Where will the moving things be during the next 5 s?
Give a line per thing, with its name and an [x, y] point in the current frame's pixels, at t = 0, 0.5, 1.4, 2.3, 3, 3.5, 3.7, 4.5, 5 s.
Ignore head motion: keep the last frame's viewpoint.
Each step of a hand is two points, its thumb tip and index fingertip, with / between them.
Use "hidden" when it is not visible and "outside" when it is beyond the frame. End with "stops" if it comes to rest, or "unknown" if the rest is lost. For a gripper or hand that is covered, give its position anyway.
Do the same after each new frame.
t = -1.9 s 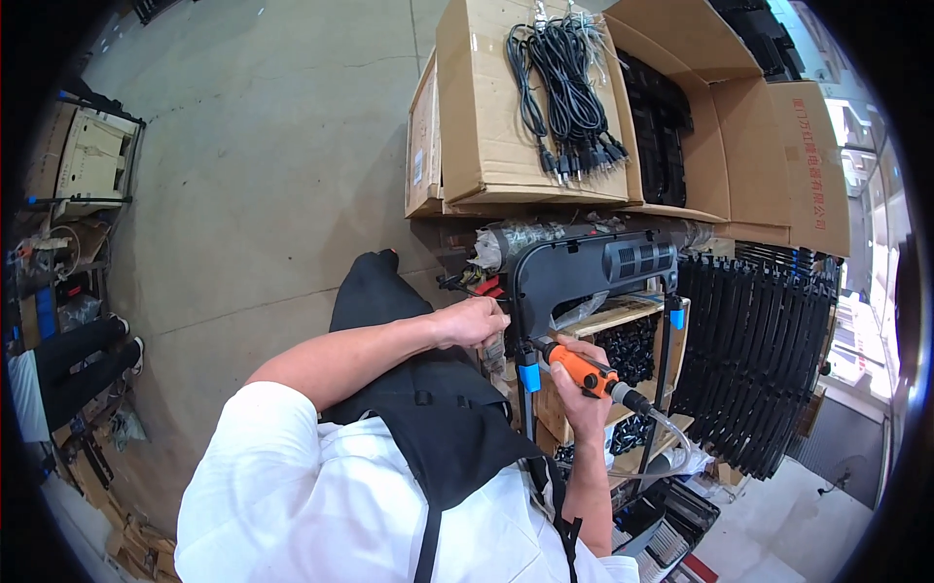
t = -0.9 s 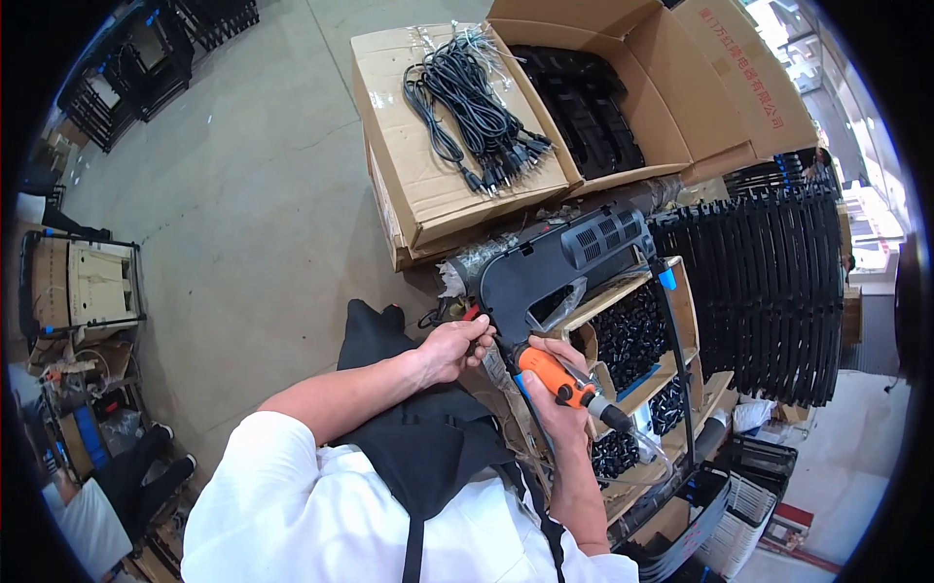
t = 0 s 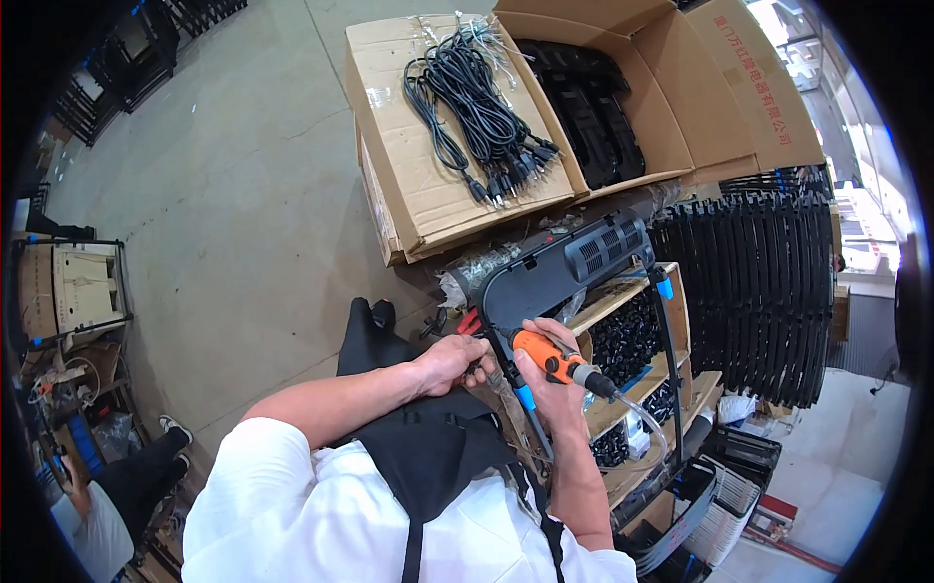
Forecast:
orange pneumatic screwdriver: [552, 359] [547, 345] [575, 353] [560, 307] [572, 310] [653, 346] [682, 348] [697, 281] [687, 251]
handful of small black screws: [473, 366] [477, 350] [486, 321] [488, 323] [482, 313] [568, 311] [603, 317] [605, 318] [613, 304]
left hand: [488, 343]/[494, 356] [479, 335]/[483, 342] [496, 291]/[506, 303] [507, 299]/[513, 313] [497, 283]/[500, 300] [580, 285]/[588, 297] [613, 294]/[620, 306] [619, 303]/[620, 312] [626, 290]/[628, 295]
right hand: [519, 355]/[538, 323] [515, 349]/[522, 322] [541, 349]/[568, 316] [528, 297]/[546, 274] [539, 301]/[568, 276] [628, 336]/[655, 316] [661, 337]/[682, 319] [685, 273]/[694, 261] [675, 254]/[680, 240]

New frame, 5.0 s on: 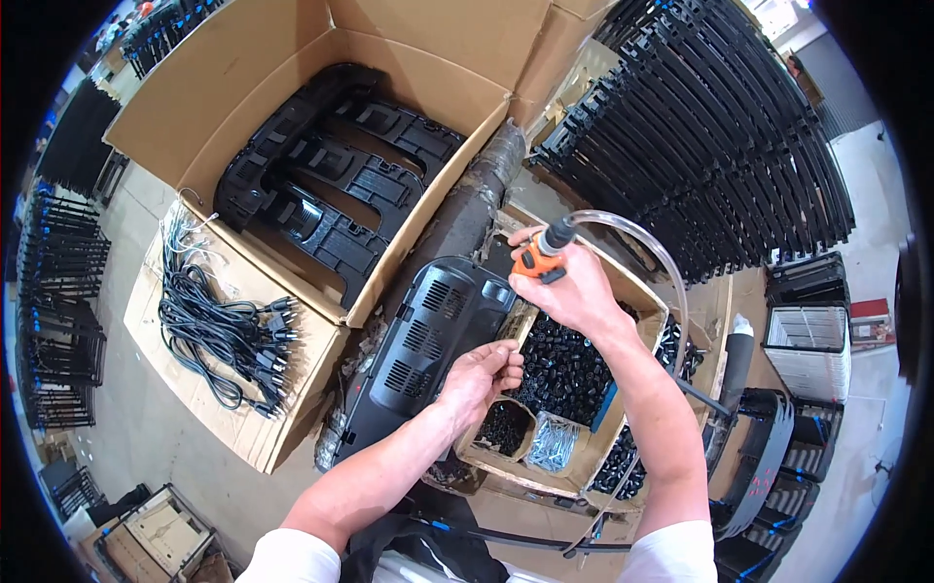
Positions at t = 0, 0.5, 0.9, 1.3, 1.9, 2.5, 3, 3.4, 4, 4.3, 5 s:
orange pneumatic screwdriver: [540, 257] [552, 266] [571, 279] [561, 269] [546, 254] [525, 250] [523, 252] [522, 301] [470, 260] [455, 255] [446, 238]
handful of small black screws: [495, 379] [498, 353] [501, 335] [494, 312] [495, 337] [479, 331] [466, 325] [454, 321] [472, 368] [474, 419] hidden
left hand: [505, 347]/[516, 346] [498, 318]/[513, 327] [496, 305]/[511, 307] [482, 279]/[495, 284] [487, 307]/[506, 309] [472, 319]/[481, 323] [455, 297]/[470, 305] [435, 290]/[451, 293] [464, 344]/[483, 342] [468, 396]/[486, 392] [423, 445]/[440, 443]
right hand: [519, 283]/[521, 249] [527, 289]/[529, 267] [539, 294]/[545, 253] unknown

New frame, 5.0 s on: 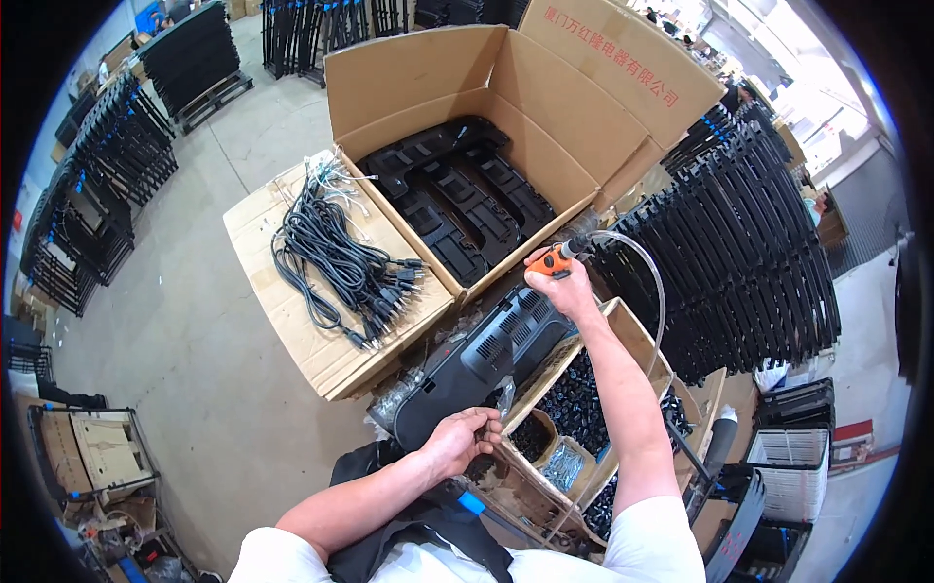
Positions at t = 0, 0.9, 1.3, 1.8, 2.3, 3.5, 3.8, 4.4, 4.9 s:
orange pneumatic screwdriver: [550, 262] [556, 261] [650, 405] [660, 540] [625, 537] [591, 444] stops
left hand: [483, 414]/[496, 417] [431, 429]/[446, 432] [496, 456]/[499, 463] [505, 477]/[489, 480] [560, 394]/[567, 380] [494, 449]/[506, 445] [493, 445]/[501, 444] [520, 464]/[522, 461] [519, 459]/[523, 457]
right hand: [530, 278]/[533, 265] [536, 268]/[546, 254] [627, 397]/[641, 371] [645, 535]/[661, 518] [609, 534]/[625, 520] [544, 459]/[549, 449] [552, 456]/[552, 454] [543, 461]/[538, 449] [534, 453]/[527, 446]

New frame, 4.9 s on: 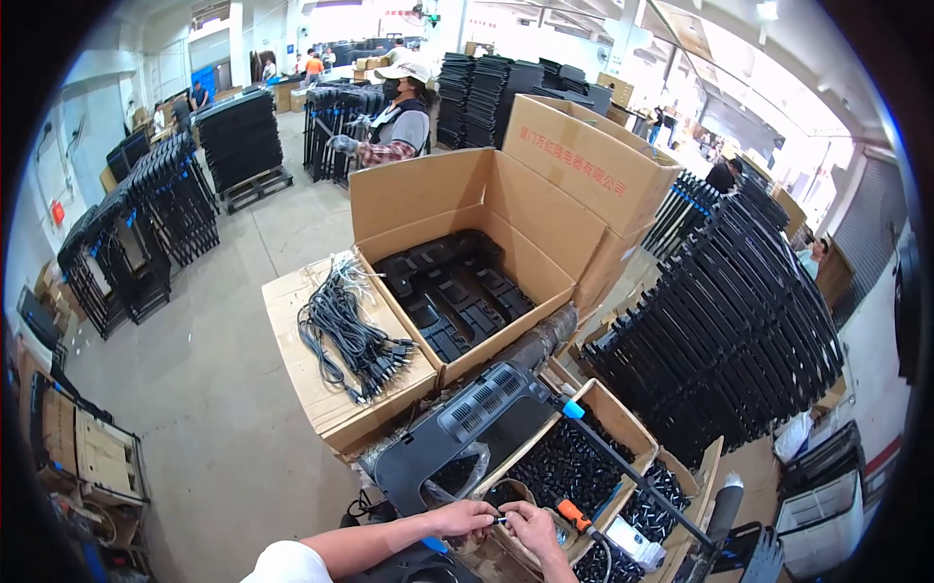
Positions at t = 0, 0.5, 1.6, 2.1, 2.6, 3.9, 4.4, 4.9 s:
left hand: [493, 519]/[499, 520] [477, 496]/[481, 506] [412, 488]/[426, 490] [412, 465]/[426, 468] [426, 456]/[438, 462] [437, 483]/[450, 493] [488, 510]/[493, 521] [503, 501]/[505, 510]
right hand: [508, 515]/[502, 509] [481, 498]/[485, 494] [414, 447]/[420, 437] [451, 443]/[446, 438] [440, 456]/[438, 450] [502, 397]/[508, 389] [513, 526]/[524, 510] [511, 504]/[516, 510]

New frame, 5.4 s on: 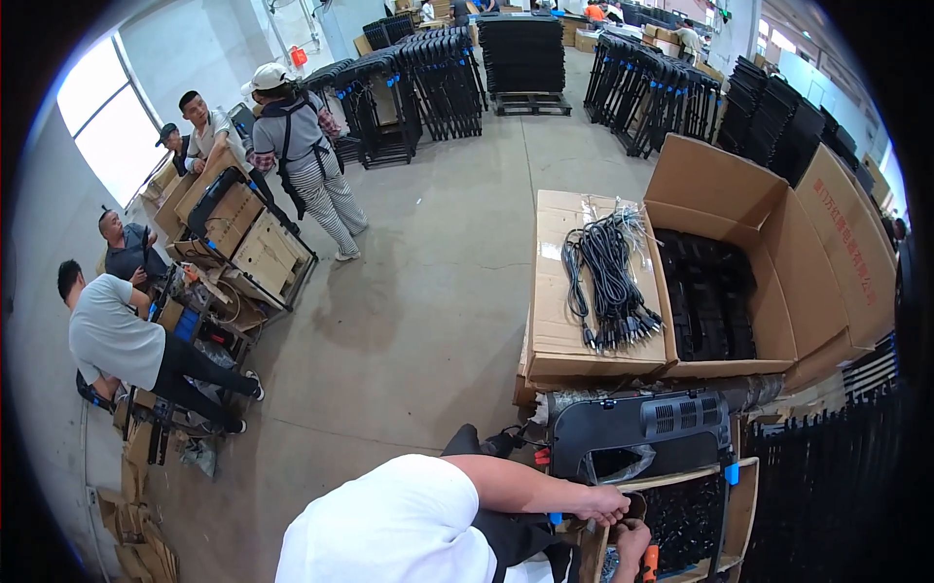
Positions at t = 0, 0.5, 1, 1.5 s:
left hand: [630, 503]/[626, 514] [641, 513]/[641, 522] [642, 524]/[640, 529] [629, 500]/[630, 503]
right hand: [620, 529]/[622, 526] [638, 539]/[648, 529] [640, 519]/[637, 514] [646, 456]/[636, 448]

